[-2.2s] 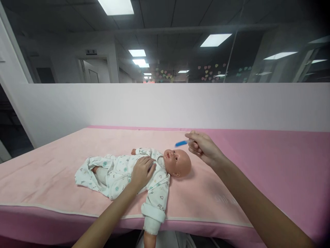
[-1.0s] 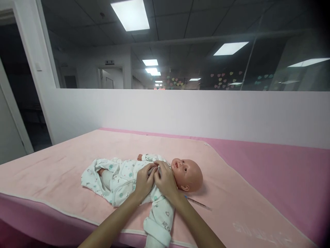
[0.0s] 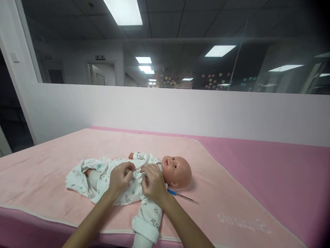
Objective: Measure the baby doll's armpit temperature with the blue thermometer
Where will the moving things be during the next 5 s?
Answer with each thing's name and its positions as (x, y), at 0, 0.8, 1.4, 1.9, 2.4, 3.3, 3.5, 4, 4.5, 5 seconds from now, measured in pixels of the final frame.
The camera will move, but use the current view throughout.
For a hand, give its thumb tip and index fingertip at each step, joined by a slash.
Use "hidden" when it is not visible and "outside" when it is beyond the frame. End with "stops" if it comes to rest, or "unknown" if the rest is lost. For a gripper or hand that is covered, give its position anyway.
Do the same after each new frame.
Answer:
left hand: (132, 170)/(135, 169) (134, 171)/(135, 170) (135, 170)/(134, 168) (134, 172)/(132, 176) (133, 168)/(134, 168) (122, 176)/(126, 176) (121, 178)/(124, 177) (120, 178)/(123, 176) (124, 181)/(124, 183) (122, 182)/(126, 178)
right hand: (146, 176)/(141, 174) (139, 175)/(138, 175) (139, 173)/(137, 174) stops

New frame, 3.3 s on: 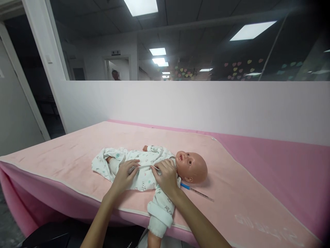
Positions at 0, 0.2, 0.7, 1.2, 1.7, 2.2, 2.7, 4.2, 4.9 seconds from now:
left hand: (138, 167)/(141, 167) (137, 168)/(139, 168) (136, 168)/(139, 167) (140, 171)/(140, 173) (138, 172)/(141, 169) (137, 168)/(140, 163) (172, 168)/(171, 161) (156, 151)/(159, 145) (156, 153)/(154, 151)
right hand: (153, 165)/(156, 170) (153, 165)/(155, 170) (154, 164)/(156, 170) (153, 165)/(156, 171) (153, 165)/(156, 170) (154, 168)/(154, 168) (203, 200)/(198, 195) (166, 157)/(163, 155) (183, 154)/(181, 157)

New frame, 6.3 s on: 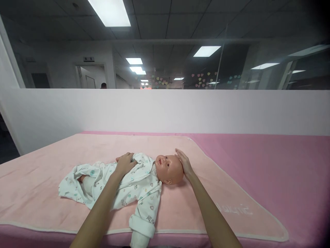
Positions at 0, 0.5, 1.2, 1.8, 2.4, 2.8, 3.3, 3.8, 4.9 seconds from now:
blue-tipped thermometer: hidden hidden hidden hidden hidden (144, 156) (142, 151) (140, 151) (171, 189)
white patterned baby onesie: (127, 185) (127, 184) (127, 184) (124, 184) (123, 182) (121, 183) stops
left hand: (136, 160)/(135, 158) (136, 160)/(135, 158) (136, 160)/(136, 157) (146, 176)/(148, 168) (133, 156)/(137, 158) (134, 157)/(137, 158) (144, 173)/(145, 168) (143, 172)/(144, 167) (144, 172)/(147, 163)
right hand: (176, 152)/(172, 152) (176, 153)/(175, 149) (174, 154)/(170, 158) (175, 153)/(171, 158) (134, 159)/(135, 158) (152, 154)/(151, 159) (155, 149)/(153, 154) (155, 146)/(153, 155) (185, 189)/(183, 198)

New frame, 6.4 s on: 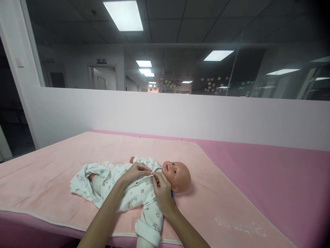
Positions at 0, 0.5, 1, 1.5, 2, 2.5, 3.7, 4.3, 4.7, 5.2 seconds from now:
left hand: (151, 173)/(152, 172) (152, 177)/(154, 172) (151, 175)/(153, 173) (151, 174)/(152, 174) (151, 172)/(152, 172) (150, 172)/(152, 171) (140, 174)/(142, 176) (138, 181)/(141, 179) stops
right hand: (155, 177)/(151, 175) (153, 175)/(151, 175) (154, 175)/(152, 177) (154, 175)/(150, 174) (155, 176)/(151, 174) (152, 175)/(151, 171) (143, 178)/(140, 178) stops

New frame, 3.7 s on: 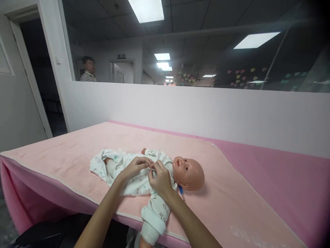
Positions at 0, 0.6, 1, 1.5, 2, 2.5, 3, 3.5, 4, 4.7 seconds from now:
left hand: (150, 166)/(153, 168) (148, 172)/(151, 170) (148, 172)/(150, 168) (147, 171)/(150, 168) (147, 171)/(149, 170) (143, 171)/(148, 170) (143, 169)/(148, 169) (129, 166)/(135, 164) (134, 173)/(137, 168) (136, 175)/(139, 171)
right hand: (153, 169)/(151, 169) (155, 169)/(152, 171) (155, 171)/(152, 171) (153, 170)/(151, 171) (153, 169)/(150, 171) (153, 168)/(150, 170) (149, 172)/(147, 167) (142, 174)/(139, 170) (142, 172)/(141, 172) (145, 170)/(142, 171)

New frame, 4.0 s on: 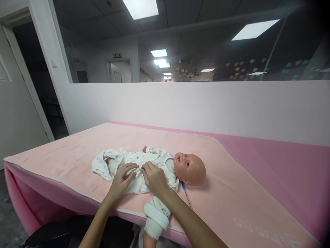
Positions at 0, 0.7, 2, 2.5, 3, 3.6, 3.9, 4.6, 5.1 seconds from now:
blue-tipped thermometer: (187, 195) (187, 195) (187, 195) (187, 195) (187, 195) (189, 201) (192, 201) (168, 152) (173, 158)
left hand: (135, 172)/(138, 166) (137, 173)/(140, 169) (133, 172)/(138, 171) (133, 171)/(136, 169) (138, 172)/(140, 171) (136, 161)/(142, 156) (141, 163)/(145, 163) stops
right hand: (143, 169)/(142, 170) (146, 168)/(144, 169) (145, 167)/(144, 169) (146, 167)/(145, 169) (146, 167)/(143, 165) (192, 204)/(193, 207) (204, 206)/(202, 216) (176, 137)/(193, 147) (179, 144)/(194, 150)

